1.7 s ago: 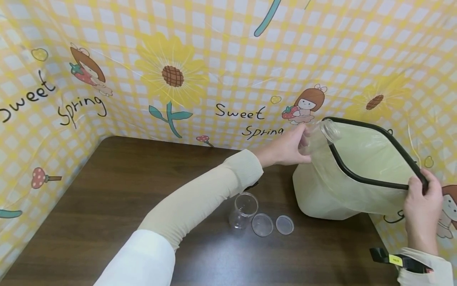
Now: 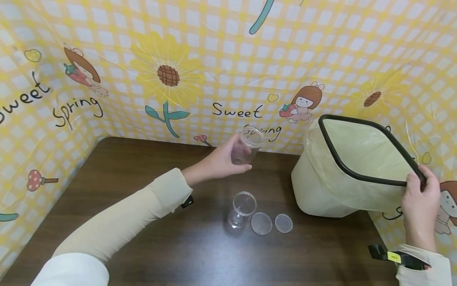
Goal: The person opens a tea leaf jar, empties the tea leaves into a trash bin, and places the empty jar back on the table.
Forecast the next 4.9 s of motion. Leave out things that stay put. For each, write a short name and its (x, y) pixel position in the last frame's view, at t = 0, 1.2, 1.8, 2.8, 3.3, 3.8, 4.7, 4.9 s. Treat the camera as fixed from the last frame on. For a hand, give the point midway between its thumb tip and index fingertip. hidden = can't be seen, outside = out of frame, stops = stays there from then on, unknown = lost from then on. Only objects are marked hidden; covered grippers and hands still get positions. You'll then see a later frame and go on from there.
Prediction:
small clear plastic jar: (246, 146) (209, 176) (205, 191) (203, 202) (208, 207) stops
left hand: (242, 154) (208, 182) (204, 196) (203, 207) (205, 212) (206, 211) (202, 208) (198, 207)

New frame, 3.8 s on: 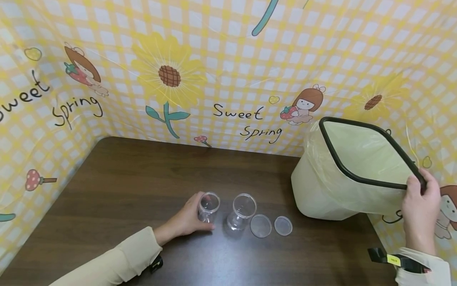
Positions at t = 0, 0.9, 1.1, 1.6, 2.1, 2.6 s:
left hand: (206, 213) (201, 210) (197, 208) (179, 192) (175, 163) unknown
right hand: (406, 173) (405, 173) (406, 172) (411, 169) (397, 149) unknown

